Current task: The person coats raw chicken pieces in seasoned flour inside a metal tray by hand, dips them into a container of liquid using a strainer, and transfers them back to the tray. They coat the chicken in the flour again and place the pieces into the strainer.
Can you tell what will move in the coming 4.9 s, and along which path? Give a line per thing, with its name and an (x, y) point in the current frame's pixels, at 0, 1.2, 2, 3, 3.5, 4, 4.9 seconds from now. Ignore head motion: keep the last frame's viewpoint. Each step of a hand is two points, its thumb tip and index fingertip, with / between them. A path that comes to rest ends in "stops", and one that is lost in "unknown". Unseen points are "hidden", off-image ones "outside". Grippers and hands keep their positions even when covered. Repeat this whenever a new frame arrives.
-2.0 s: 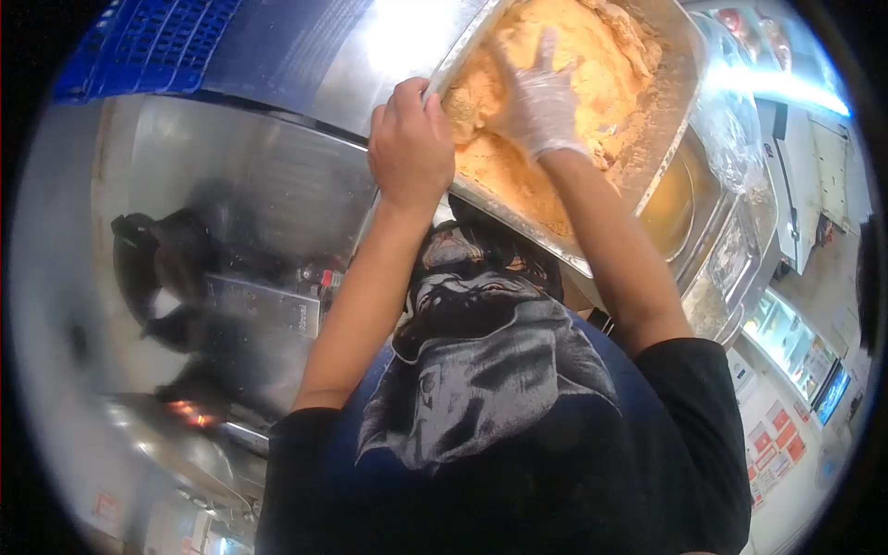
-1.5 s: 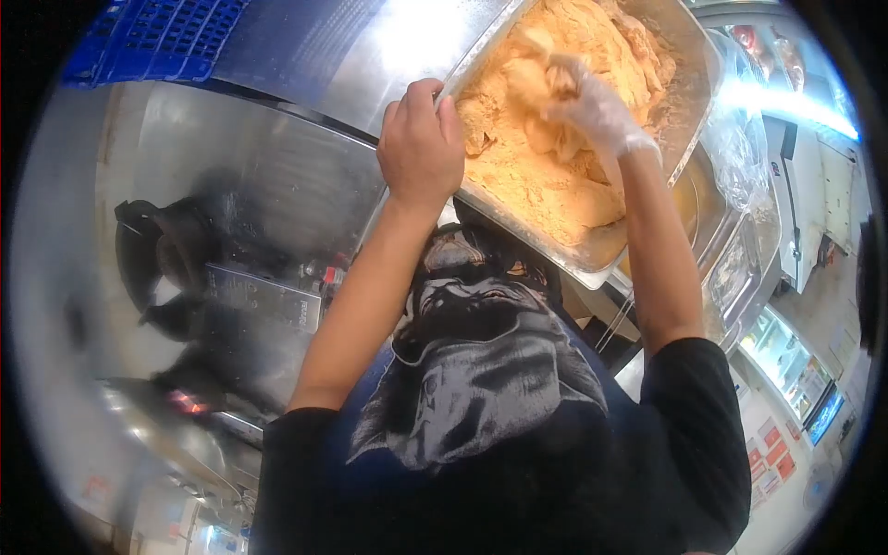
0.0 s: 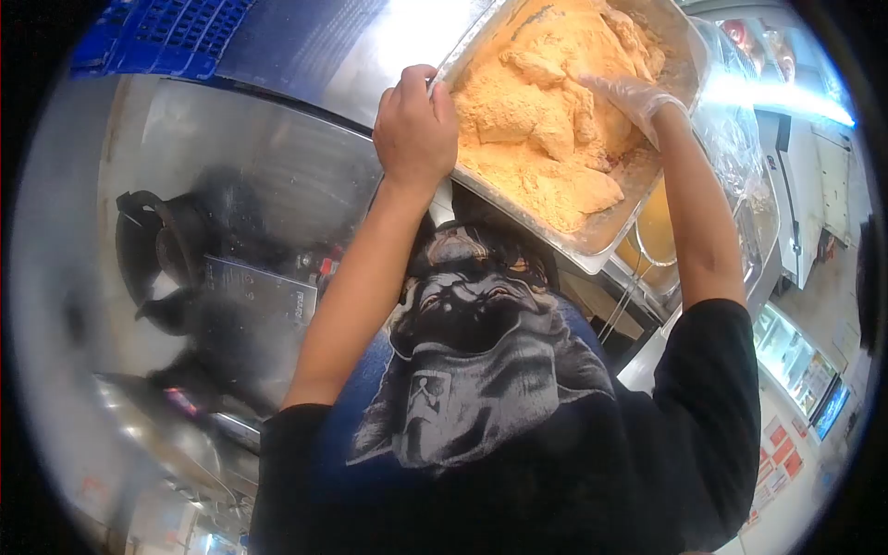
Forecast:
flour-coated chicken piece: (536, 65) hidden hidden (614, 55) (560, 78) (540, 29) (539, 13)
left hand: (444, 86)/(432, 74) (444, 83)/(431, 71) (521, 114)/(507, 92) (529, 85)/(506, 91) (484, 75)/(477, 75) stops
right hand: (579, 77)/(588, 80) (538, 109)/(550, 50) (637, 48)/(607, 48) (602, 59)/(608, 58) (559, 83)/(560, 70) (545, 14)/(543, 11) (534, 17)/outside

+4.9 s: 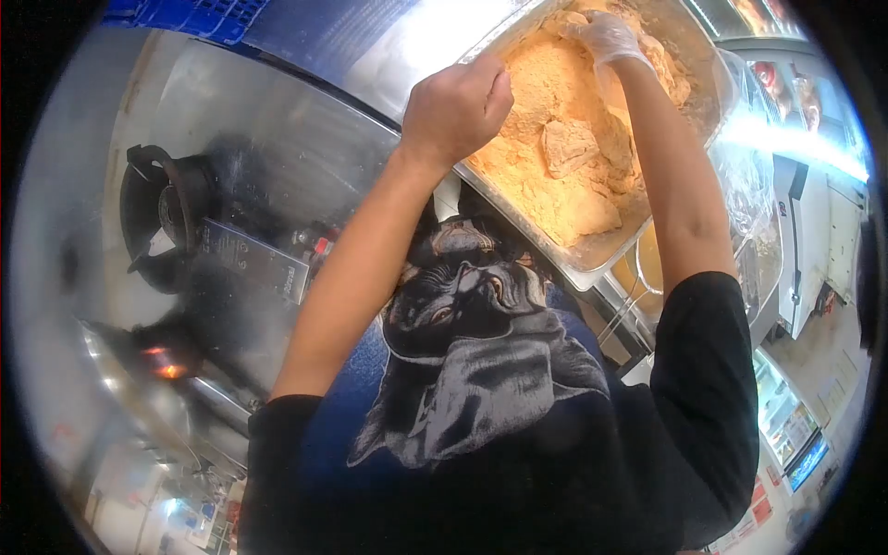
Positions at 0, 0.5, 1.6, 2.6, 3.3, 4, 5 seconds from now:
flour-coated chicken piece: (569, 25) (643, 47) (668, 127) hidden (675, 212) stops
left hand: (501, 77)/(495, 78) (503, 79)/(497, 79) (506, 79)/(495, 80) (631, 203)/(629, 181) (607, 225)/(591, 219) (539, 80)/(524, 76) (467, 63)/(466, 48)
right hand: (564, 28)/(585, 11) (640, 48)/(646, 36) (676, 133)/(687, 136) (720, 180)/(711, 146) (710, 179)/(686, 122) (587, 114)/(599, 100) (642, 78)/(644, 81)

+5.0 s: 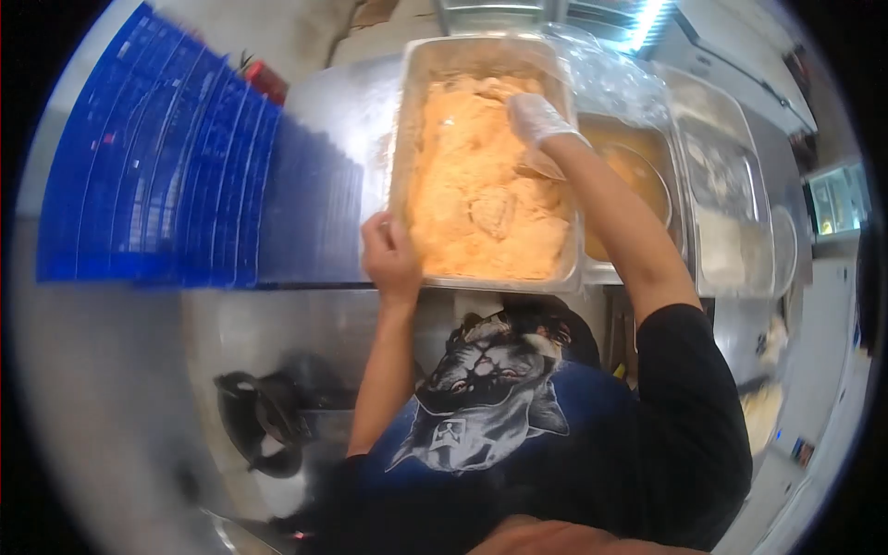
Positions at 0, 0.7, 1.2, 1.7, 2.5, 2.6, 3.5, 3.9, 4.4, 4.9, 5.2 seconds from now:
small flour-coated chicken piece: (499, 92) (525, 151) (457, 128) (454, 118) (482, 130) (481, 136) (529, 113) (541, 134) (654, 178) (642, 185) (633, 190)
left hand: (391, 223)/(385, 214) (400, 223)/(394, 213) (401, 224)/(394, 213) (402, 224)/(395, 214) (382, 247)/(375, 229) (396, 316)/(397, 293) (369, 447)/(399, 446) (495, 449)/(520, 418) (395, 244)/(393, 215) (538, 225)/(526, 212) (540, 228)/(532, 228)
right hand: (506, 121)/(512, 120) (519, 154)/(522, 149) (467, 132)/(471, 130) (464, 117)/(464, 115) (486, 143)/(485, 136) (486, 146)/(484, 141) (525, 114)/(527, 112) (553, 131)/(554, 116) (653, 173)/(655, 167) (543, 106)/(532, 120) (517, 123)/(509, 129)

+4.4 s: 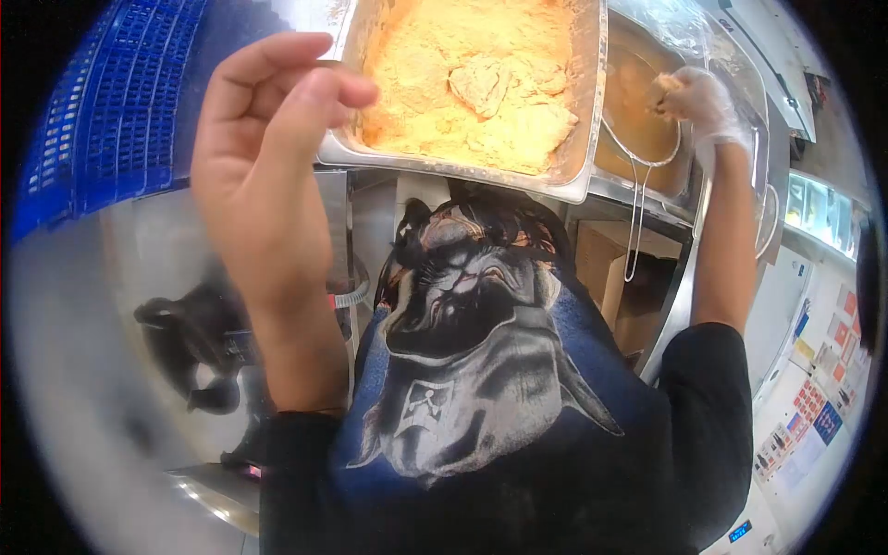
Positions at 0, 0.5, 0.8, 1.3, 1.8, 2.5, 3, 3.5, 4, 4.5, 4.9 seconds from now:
flour-coated chicken piece: hidden hidden hidden (428, 22) (418, 60) (462, 4) outside (467, 16) (488, 24) stops
left hand: (317, 85)/(320, 38) (549, 97)/(530, 76) (544, 102)/(529, 101) (356, 66)/(358, 74) (344, 75)/(342, 80) stops
right hand: (667, 88)/(669, 84) outside outside (420, 29)/(431, 21) (403, 76)/(419, 58) outside outside (464, 22)/(481, 12) outside (472, 16)/(476, 20) (483, 22)/(490, 13)

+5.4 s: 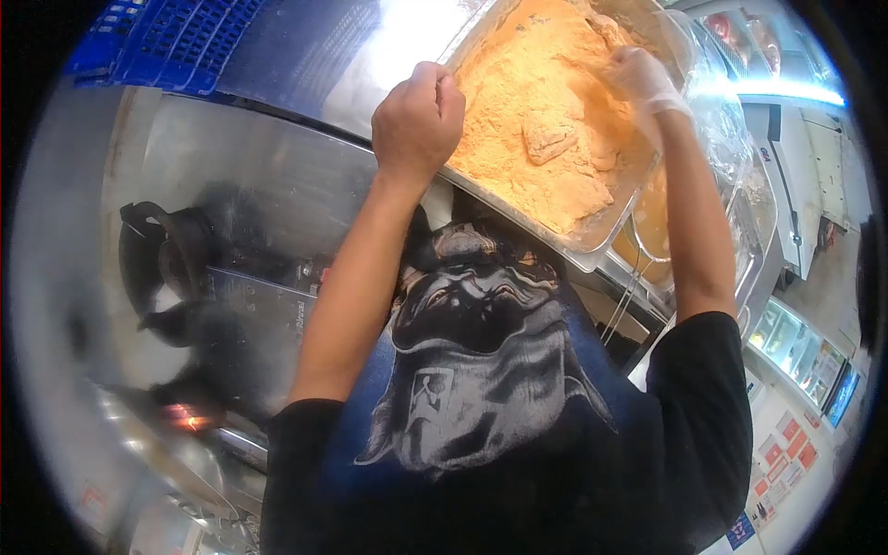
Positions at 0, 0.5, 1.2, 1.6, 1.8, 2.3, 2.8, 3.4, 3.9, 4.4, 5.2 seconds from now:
broad flour-coated chicken piece: (548, 140) (548, 140) (548, 140) (548, 140) (548, 140) (542, 142) (549, 82) (516, 100) (517, 106) (521, 94) (629, 76)
flour-coated chicken piece: (608, 72) (630, 71) (710, 142) (664, 193) (657, 197) stops
right hand: (599, 73)/(613, 69) (636, 71)/(637, 65) (721, 139)/(717, 134) (671, 189)/(672, 182) (684, 141)/(680, 139) (553, 134)/(556, 129) (558, 83)/(562, 85) (564, 98)/(567, 67) (514, 94)/(524, 79) (510, 104)/(521, 85) (633, 72)/(628, 59)

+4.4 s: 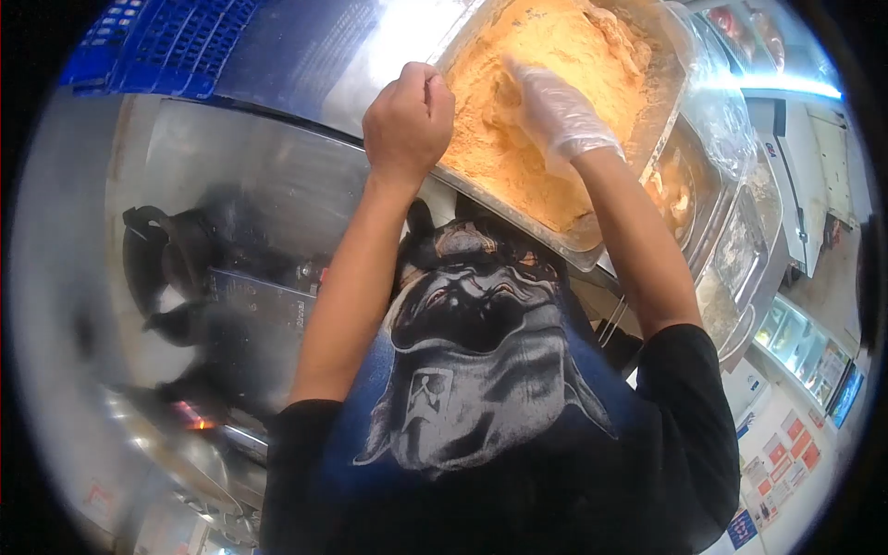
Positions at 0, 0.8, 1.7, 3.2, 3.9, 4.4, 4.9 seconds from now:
broad flour-coated chicken piece: (511, 92) (624, 70) (709, 142) (669, 211) (669, 211) (669, 211) hidden
rounded flour-coated chicken piece: hidden hidden hidden (521, 118) (501, 104) (508, 120) (515, 138)
right hand: (505, 102)/(516, 81) (631, 66)/(627, 53) (710, 121)/(705, 108) (522, 111)/(538, 96) (480, 80)/(488, 54) (449, 111)/(466, 95) (535, 85)/(552, 75)

